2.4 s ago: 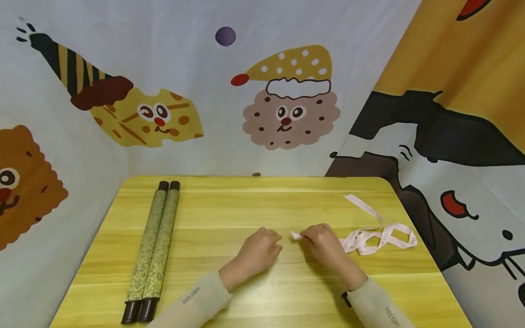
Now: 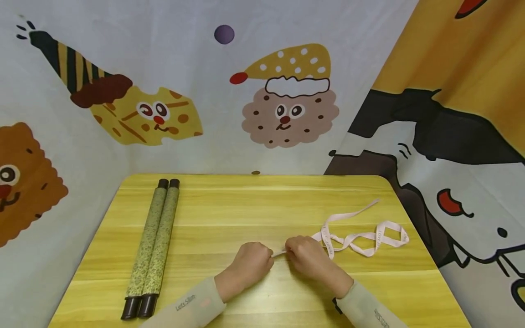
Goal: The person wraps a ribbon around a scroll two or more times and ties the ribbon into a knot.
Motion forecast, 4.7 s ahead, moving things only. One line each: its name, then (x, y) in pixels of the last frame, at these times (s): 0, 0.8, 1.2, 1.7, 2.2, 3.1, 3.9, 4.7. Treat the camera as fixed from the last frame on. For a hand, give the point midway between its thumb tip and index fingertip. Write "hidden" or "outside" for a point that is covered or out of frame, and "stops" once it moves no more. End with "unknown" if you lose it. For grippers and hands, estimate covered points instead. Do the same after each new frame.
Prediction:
green patterned scroll with dark end caps: (155, 243) (155, 243) (155, 243) (155, 243) (155, 243) (156, 243) (155, 242) (179, 239)
pink ribbon: (345, 242) (328, 243) (340, 241) (347, 244) (334, 247) (331, 247) hidden (328, 248)
left hand: (267, 263) (210, 256) (203, 257) (195, 255) (229, 265) (171, 220) (166, 237) (186, 223)
right hand: (291, 253) (330, 249) (352, 247) (357, 246) (340, 252) (337, 251) unknown

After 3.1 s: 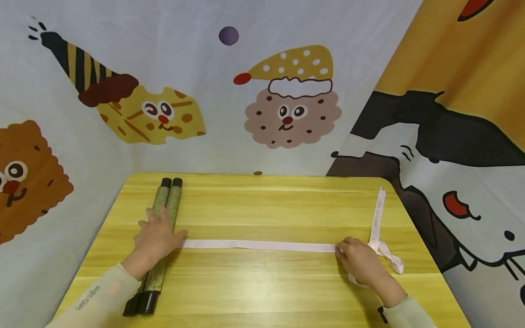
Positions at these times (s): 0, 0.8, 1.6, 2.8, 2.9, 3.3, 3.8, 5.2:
green patterned scroll with dark end caps: (158, 241) (157, 240) (181, 237) (235, 245) (240, 246) (250, 251) (255, 254) (260, 256)
pink ribbon: (333, 248) hidden (330, 248) (295, 246) (293, 246) (288, 246) (284, 246) (282, 247)
left hand: (174, 218) (168, 235) (188, 222) (243, 234) (247, 236) (256, 239) (260, 240) (233, 244)

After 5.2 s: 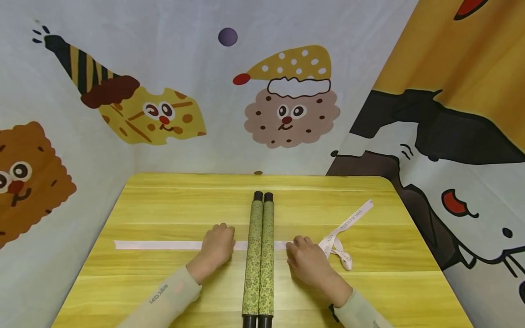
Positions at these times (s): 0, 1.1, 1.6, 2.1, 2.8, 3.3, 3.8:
left hand: (233, 243) (213, 247) (195, 245) (185, 244) (183, 246) (206, 243) (225, 246)
right hand: (289, 254) (341, 254) (354, 251) (369, 247) (385, 248) (344, 245) (303, 252)

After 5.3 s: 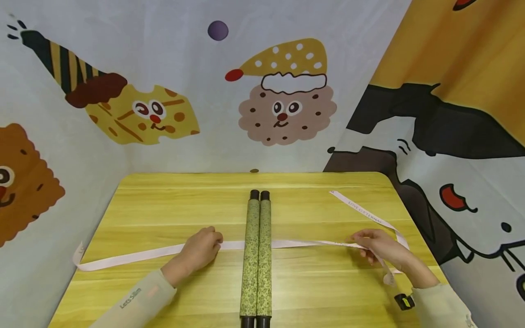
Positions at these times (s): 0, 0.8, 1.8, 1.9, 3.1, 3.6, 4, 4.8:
right hand: (354, 238) (336, 244) unknown

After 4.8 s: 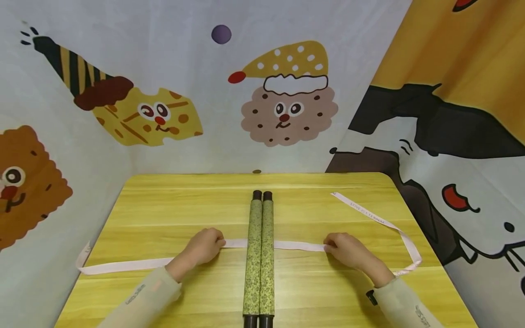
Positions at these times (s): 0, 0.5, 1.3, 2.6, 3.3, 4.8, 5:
pink ribbon: (281, 244) (281, 245) (280, 241) (263, 231) (263, 228) (262, 234) (262, 234)
left hand: (226, 244) (230, 236) (245, 228) (259, 231) (269, 232) (261, 243) (261, 240)
right hand: (326, 249) (332, 249) (303, 239) (263, 231) (262, 229) (225, 199) (244, 209)

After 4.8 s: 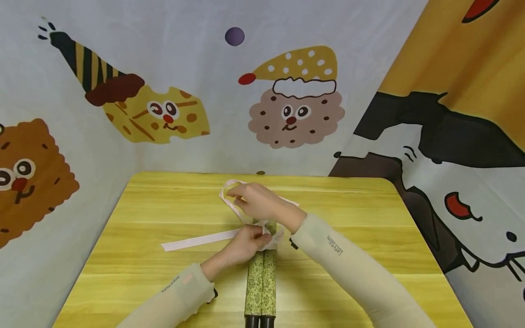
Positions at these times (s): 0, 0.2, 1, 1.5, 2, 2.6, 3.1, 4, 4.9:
pink ribbon: (267, 234) (267, 234) (266, 232) (265, 232) (265, 231) (264, 229) (261, 224) (262, 230) (265, 229)
left hand: (266, 243) (266, 240) (270, 235) (267, 236) (267, 233) (270, 231) (268, 231) (263, 249) (270, 240)
right hand: (231, 198) (250, 209) (279, 230) (304, 220) (326, 202) (261, 233) (263, 227) (266, 227) (267, 225)

